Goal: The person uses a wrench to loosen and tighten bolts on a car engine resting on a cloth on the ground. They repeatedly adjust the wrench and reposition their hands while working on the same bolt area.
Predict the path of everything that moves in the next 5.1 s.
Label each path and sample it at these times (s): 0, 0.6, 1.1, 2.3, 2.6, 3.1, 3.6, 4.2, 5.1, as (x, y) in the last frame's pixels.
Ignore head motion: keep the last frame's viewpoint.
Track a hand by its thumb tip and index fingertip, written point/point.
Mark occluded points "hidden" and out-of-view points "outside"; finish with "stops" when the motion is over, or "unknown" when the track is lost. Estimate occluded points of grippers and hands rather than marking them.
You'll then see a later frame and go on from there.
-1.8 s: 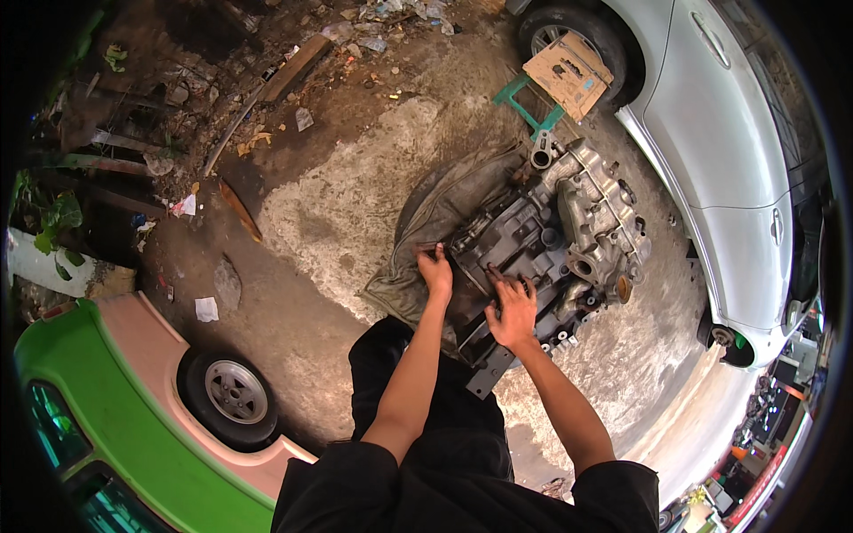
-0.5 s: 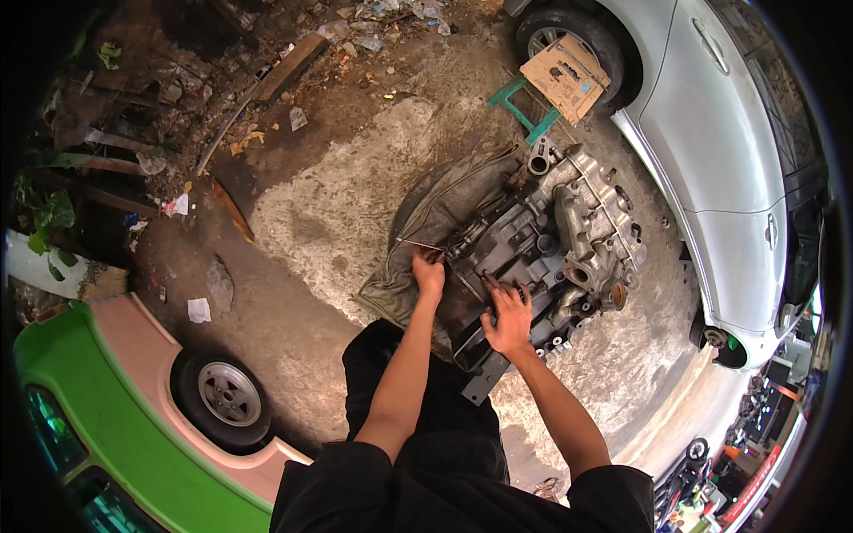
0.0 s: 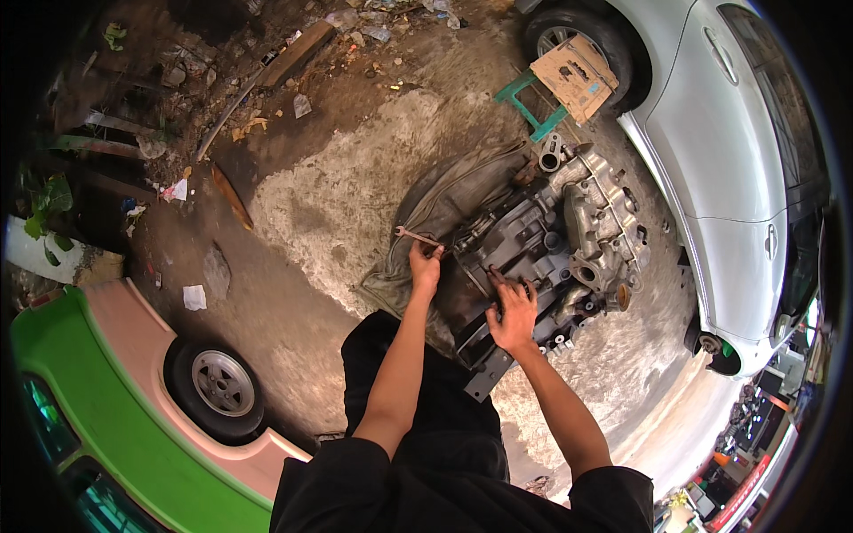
silver combination wrench: (420, 239) (416, 249) (426, 279) (443, 268) (443, 270) (446, 268) (440, 262) (428, 242) (453, 266)
left hand: (440, 245)/(431, 235) (414, 259)/(422, 250) (396, 272)/(408, 263) (383, 217)/(396, 212) (385, 218)/(397, 219) (379, 216)/(389, 221) (355, 222)/(367, 224) (379, 241)/(387, 238) (443, 268)/(452, 258)
right hand: (495, 309)/(493, 276) (496, 295)/(496, 272) (426, 287)/(435, 271) (443, 272)/(440, 269) (446, 269)/(442, 267) (451, 274)/(446, 267) (449, 259)/(446, 254) (438, 236)/(436, 235) (469, 273)/(462, 270)

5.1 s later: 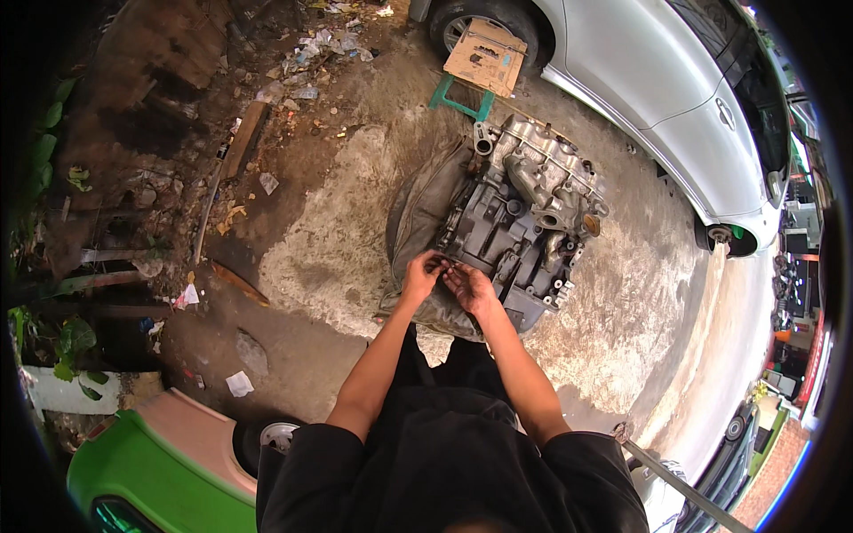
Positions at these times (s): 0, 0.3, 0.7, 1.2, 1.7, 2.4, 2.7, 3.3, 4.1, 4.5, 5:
silver combination wrench: (446, 263) (444, 263) (436, 267) (419, 268) (431, 262) (432, 265) (434, 263) (431, 249) (415, 244) (418, 254) (426, 256)
left hand: (439, 268)/(443, 257) (439, 264)/(438, 256) (439, 263)/(434, 257) (425, 264)/(402, 265) (434, 256)/(427, 254) (439, 255)/(431, 255) (441, 256)/(439, 257) (436, 248)/(422, 248) (420, 246)/(412, 244) (419, 255)/(407, 255) (427, 256)/(429, 252)
right hand: (461, 263)/(455, 262) (468, 259)/(456, 260) (494, 248)/(488, 242) (487, 244)/(486, 226) (493, 246)/(494, 224) (504, 247)/(503, 223) (503, 247)/(503, 224) (502, 249)/(503, 226) (503, 249)/(501, 233) (503, 248)/(502, 228) (504, 248)/(503, 226)

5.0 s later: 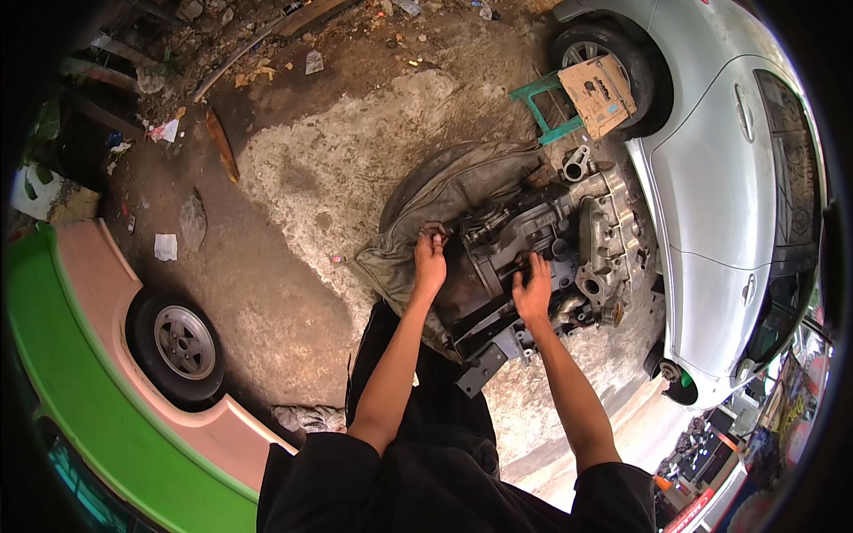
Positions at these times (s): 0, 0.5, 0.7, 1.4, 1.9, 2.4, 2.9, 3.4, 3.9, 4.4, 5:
silver combination wrench: (435, 233) (445, 244) (448, 246) (443, 214) (444, 220) (426, 218) (432, 234) (439, 237) (438, 235) (439, 221) (430, 229)
left hand: (436, 233)/(439, 230) (447, 244)/(448, 239) (451, 248)/(454, 244) (448, 211)/(447, 218) (450, 211)/(453, 221) (437, 224)/(431, 218) (448, 234)/(437, 232) (449, 236)/(443, 235) (447, 235)/(442, 234) (439, 214)/(445, 225) (443, 231)/(439, 231)

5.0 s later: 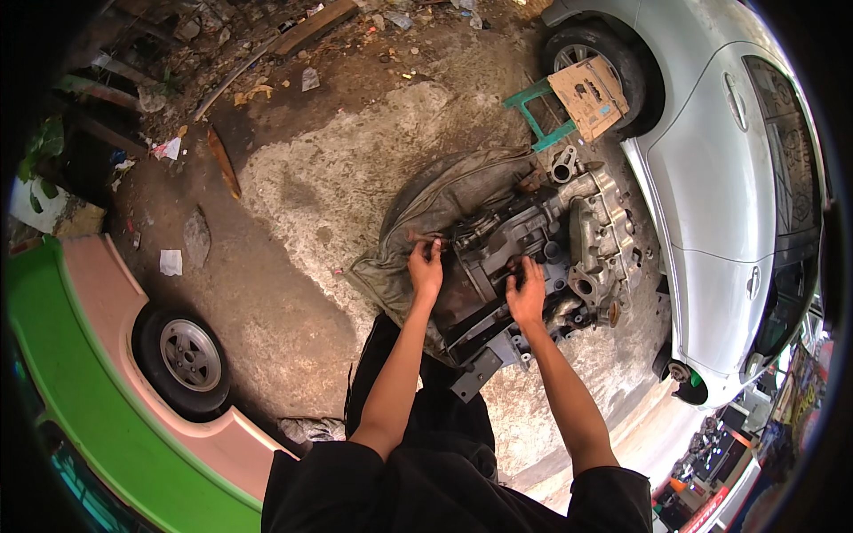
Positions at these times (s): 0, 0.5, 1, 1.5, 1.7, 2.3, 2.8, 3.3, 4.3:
silver combination wrench: (425, 239) (432, 250) (440, 251) (430, 224) (437, 229) (412, 234) (426, 249) (437, 254) (441, 261)
left hand: (437, 239)/(434, 240) (443, 247)/(441, 245) (446, 256)/(447, 244) (436, 232)/(438, 232) (437, 233)/(444, 234) (430, 238)/(428, 237) (442, 244)/(438, 243) (444, 254)/(440, 250) (447, 260)/(442, 253)

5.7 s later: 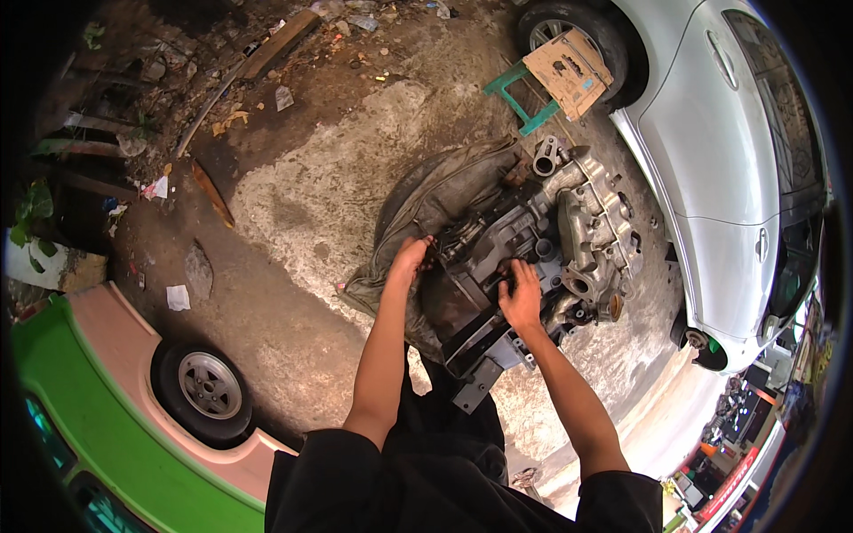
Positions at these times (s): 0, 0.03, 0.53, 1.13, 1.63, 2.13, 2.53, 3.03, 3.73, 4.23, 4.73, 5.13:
silver combination wrench: (429, 244) (429, 244) (427, 237) (420, 226) (406, 247) (423, 269) (436, 273) (432, 269) (428, 239) (403, 244) (412, 265) (423, 268)
left hand: (428, 233)/(432, 242) (428, 233)/(432, 242) (436, 233)/(434, 244) (428, 235)/(417, 238) (420, 244)/(414, 242) (432, 257)/(427, 260) (440, 266)/(431, 261) (438, 264)/(434, 259) (428, 232)/(433, 241) (421, 245)/(413, 241) (429, 249)/(419, 250) (434, 255)/(424, 255)

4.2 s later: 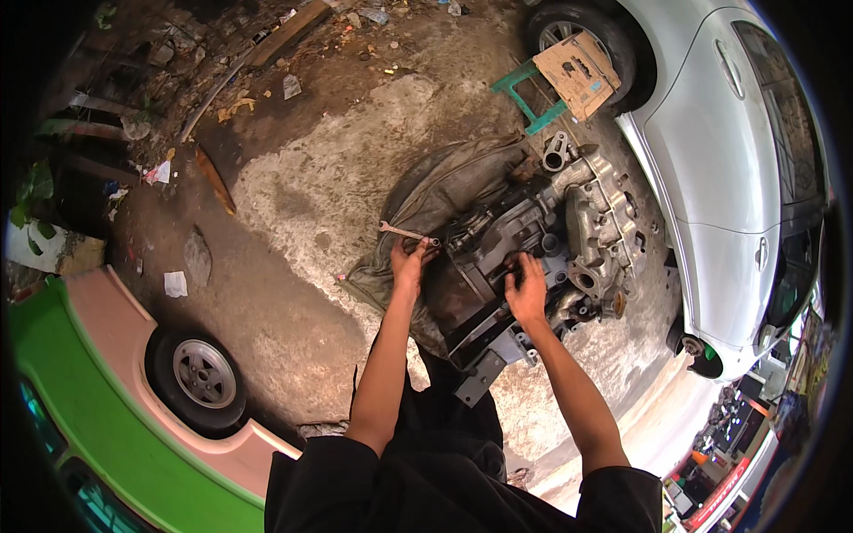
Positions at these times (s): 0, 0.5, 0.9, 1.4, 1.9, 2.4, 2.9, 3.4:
silver combination wrench: (408, 235) (416, 256) (427, 259) (433, 259) (438, 263) (421, 226) (431, 231) (412, 231)
left hand: (426, 236)/(418, 232) (434, 240)/(423, 241) (439, 247)/(428, 246) (443, 251)/(428, 248) (444, 258)/(429, 248) (430, 231)/(428, 234) (435, 226)/(438, 234) (420, 233)/(423, 239)

